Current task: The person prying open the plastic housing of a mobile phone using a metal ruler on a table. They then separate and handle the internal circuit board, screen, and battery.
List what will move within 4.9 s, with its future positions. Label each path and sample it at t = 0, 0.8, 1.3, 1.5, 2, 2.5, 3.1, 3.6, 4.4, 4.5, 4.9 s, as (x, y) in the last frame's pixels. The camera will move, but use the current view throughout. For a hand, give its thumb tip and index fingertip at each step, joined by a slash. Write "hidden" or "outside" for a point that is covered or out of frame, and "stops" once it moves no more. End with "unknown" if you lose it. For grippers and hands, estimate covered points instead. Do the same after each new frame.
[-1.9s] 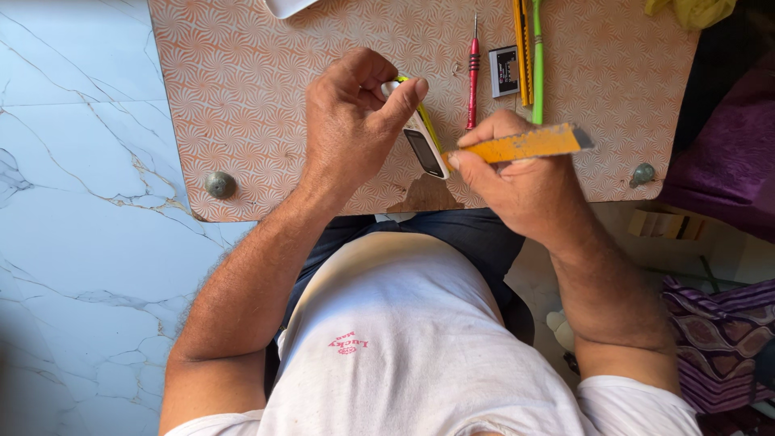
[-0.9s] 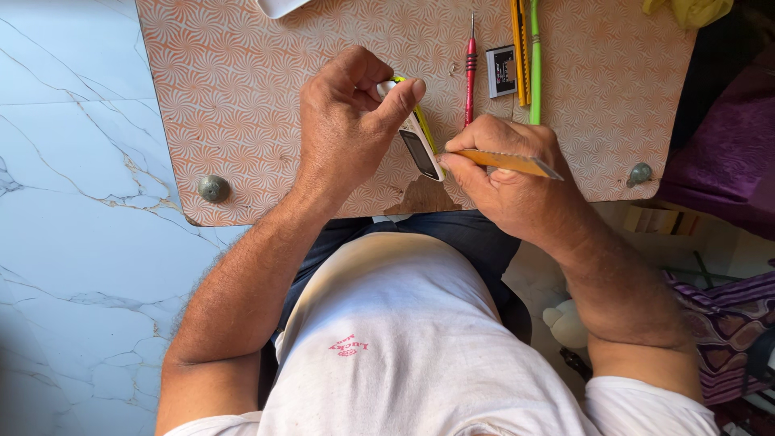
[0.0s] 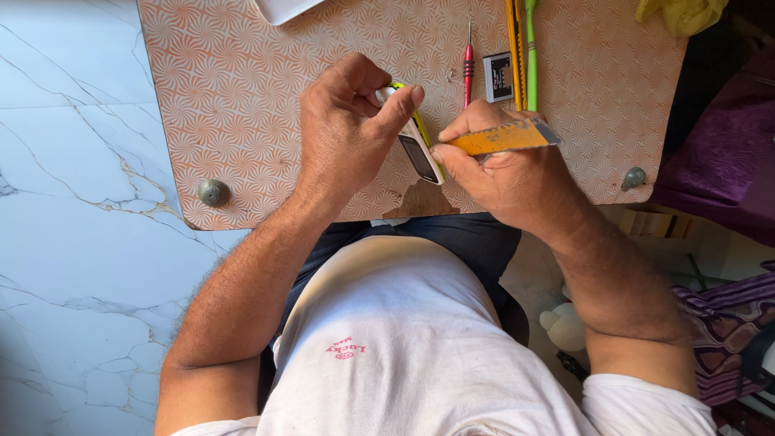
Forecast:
yellow metal ruler: (499, 138) (474, 162) (511, 148) (534, 153) (522, 154) (521, 159) (507, 172) (523, 183) (599, 161) (597, 146) (592, 97)
neon yellow phone inner frame: (423, 128) (420, 132) (424, 132) (423, 133) (421, 132) (422, 134) (422, 134) (496, 128) (482, 148) stops
left hand: (419, 94)/(392, 96) (416, 93)/(395, 92) (419, 93)/(393, 95) (419, 94)/(393, 96) (420, 95)/(392, 95) (419, 95)/(393, 97) (420, 96)/(390, 98) (406, 94)/(389, 100) (386, 78)/(383, 69) (385, 75)/(384, 67) (385, 69)/(389, 67)
right hand: (441, 151)/(454, 138) (434, 168)/(450, 157) (450, 156)/(466, 147) (460, 153)/(477, 148) (452, 161)/(468, 153) (451, 166)/(466, 158) (444, 171)/(463, 164) (458, 180)/(468, 170) (537, 167)/(538, 155) (553, 154)/(564, 150) (555, 133)/(575, 137)

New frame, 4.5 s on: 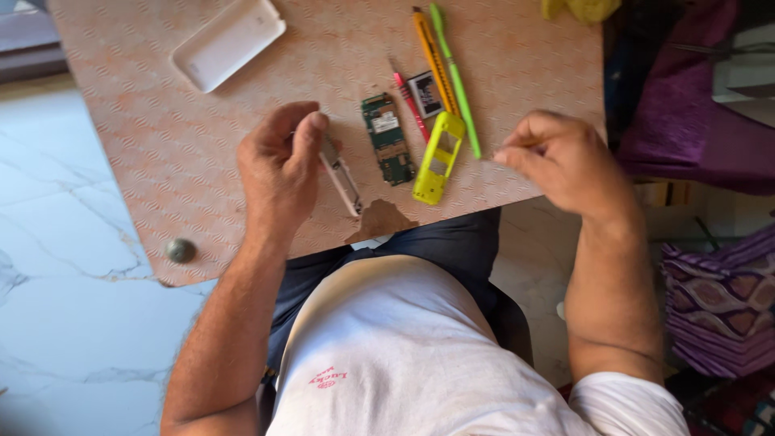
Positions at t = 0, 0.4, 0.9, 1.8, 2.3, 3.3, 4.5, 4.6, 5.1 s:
yellow metal ruler: (529, 142) (529, 92) (509, 95) stops
neon yellow phone inner frame: (438, 159) (438, 159) (442, 154) (472, 133) (320, 126) (273, 151) (273, 171) (279, 167) (272, 174)
left hand: (317, 118)/(319, 109) (315, 113)/(322, 109) (325, 120)/(325, 115) (346, 123)/(338, 103) (295, 119)/(291, 105) (274, 157)/(263, 157) (278, 179)/(266, 150) (285, 180)/(273, 150) (358, 212)/(348, 188)
right hand: (501, 154)/(512, 148) (504, 132)/(527, 131) (408, 181)/(457, 146) (496, 139)/(494, 124) (402, 130)/(416, 116) (380, 374)/(365, 329) (406, 246)/(405, 235) (408, 198)/(408, 184) (399, 176)/(413, 143)

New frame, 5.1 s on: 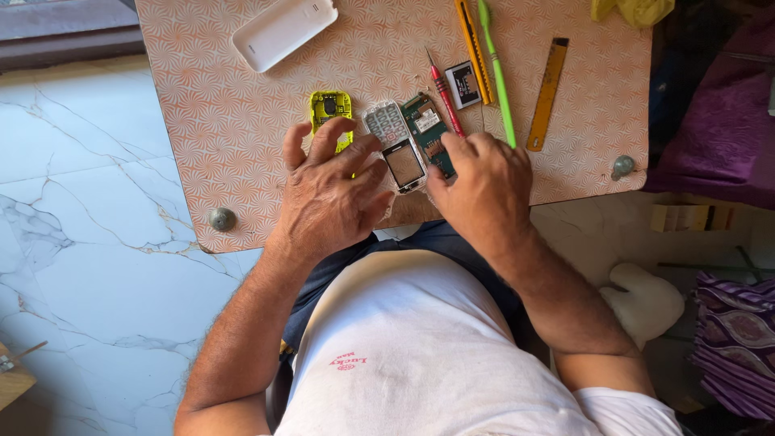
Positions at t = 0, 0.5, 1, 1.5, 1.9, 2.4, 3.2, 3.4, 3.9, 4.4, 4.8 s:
phone circuit board with screen: (431, 133) (438, 138) (410, 133) (339, 135) (318, 138) (361, 138) (335, 139) (323, 143) (325, 138) (342, 136) (345, 146)
black and white phone battery: (464, 85) (464, 85) (464, 85) (464, 85) (464, 85) (464, 85) (466, 88) (476, 93) (390, 125) (414, 117) (420, 139)
left hand: (388, 199)/(381, 175) (358, 164)/(350, 134) (342, 152)/(318, 120) (324, 138)/(320, 126) (314, 162)/(286, 130) (368, 169)/(336, 134) (319, 161)/(329, 129) (289, 161)/(322, 130) (286, 145)/(330, 125) (302, 143)/(344, 120) (307, 155)/(347, 133)
right hand: (430, 167)/(448, 136) (481, 153)/(437, 147) (450, 131)/(401, 132) (416, 147)/(419, 119) (398, 164)/(421, 122) (386, 120)/(382, 86) (467, 114)/(462, 66) (465, 107)/(483, 83) (411, 118)/(398, 106) (431, 111)/(411, 81) (434, 151)/(447, 137)

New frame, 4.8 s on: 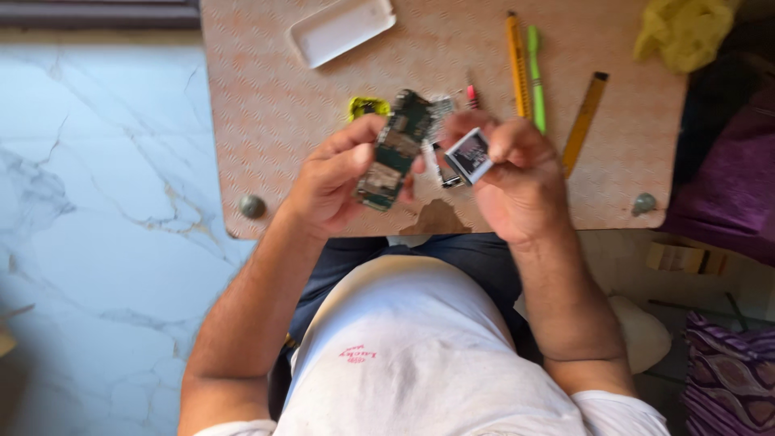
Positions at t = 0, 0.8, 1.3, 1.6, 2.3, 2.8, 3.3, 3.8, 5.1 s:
phone circuit board with screen: (395, 150) (407, 159) (407, 159) (409, 158) (407, 159) (411, 160) (410, 166) (404, 168) (399, 169)
black and white phone battery: (471, 154) (425, 141) (426, 142) (429, 141) (430, 141) (414, 164) (419, 160) (415, 163) (405, 174)
left hand: (362, 153)/(397, 138) (377, 161)/(412, 136) (375, 158)/(417, 143) (376, 159)/(416, 143) (373, 152)/(413, 145) (379, 155)/(417, 146) (381, 159)/(419, 152) (375, 161)/(413, 158) (377, 169)/(414, 148)
right hand: (481, 167)/(495, 155) (426, 166)/(436, 129) (431, 183)/(436, 129) (432, 182)/(440, 130) (432, 176)/(439, 131) (420, 198)/(430, 153) (421, 200)/(431, 158) (417, 200)/(424, 161) (416, 196)/(413, 165)

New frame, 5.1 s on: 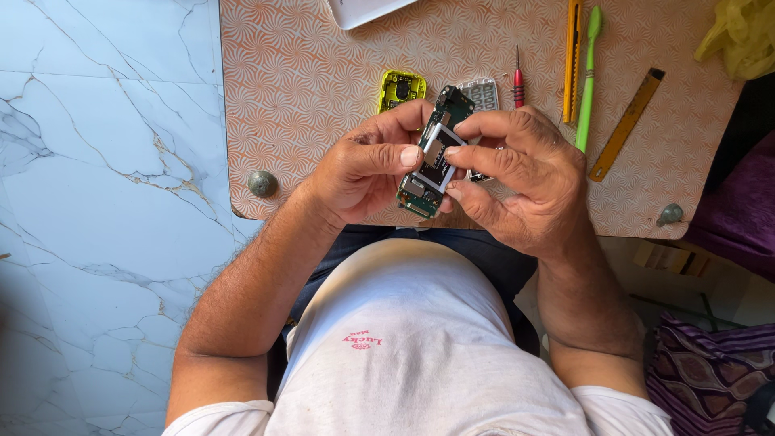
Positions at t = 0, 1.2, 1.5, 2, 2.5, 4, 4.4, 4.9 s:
phone circuit board with screen: (435, 153) (441, 155) (440, 154) (438, 148) (447, 140) (438, 143) stops
left hand: (412, 151)/(451, 130) (417, 161)/(449, 139) (416, 161)/(443, 138) (414, 163)/(448, 124) (418, 156)/(452, 122) (443, 162)/(398, 135) (442, 165)/(395, 137) (445, 179)/(409, 116)
right hand: (449, 186)/(454, 151) (449, 192)/(458, 161) (448, 196)/(453, 164) (437, 196)/(471, 147) (452, 193)/(521, 133) (459, 152)/(453, 137) (461, 146)/(462, 142) (464, 148)/(463, 135)

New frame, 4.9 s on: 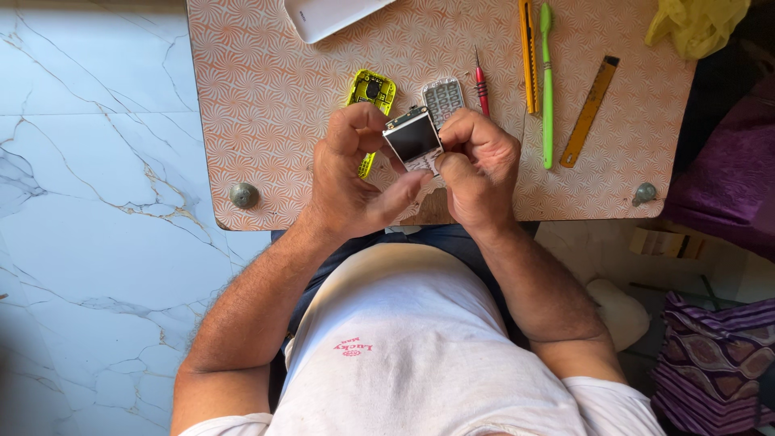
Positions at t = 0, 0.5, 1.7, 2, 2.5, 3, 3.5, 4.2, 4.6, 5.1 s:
phone circuit board with screen: (415, 144) (481, 103) (447, 120) (446, 121) (444, 118) (442, 118) (458, 124) (462, 119) (462, 120) (455, 121)
left hand: (424, 176)/(381, 120) (375, 148)/(360, 101) (451, 145)/(445, 125) (452, 147)/(445, 129) (448, 142)/(444, 119) (444, 144)/(444, 118) (453, 152)/(448, 120) (446, 149)/(447, 121) stops
right hand: (436, 144)/(432, 132) (498, 127)/(499, 125) (465, 140)/(463, 136) (465, 140)/(463, 136) (462, 140)/(462, 134) (465, 137)/(459, 127) (473, 129)/(472, 125) (478, 127)/(479, 124) (477, 129)/(480, 127) (471, 142)/(471, 139)

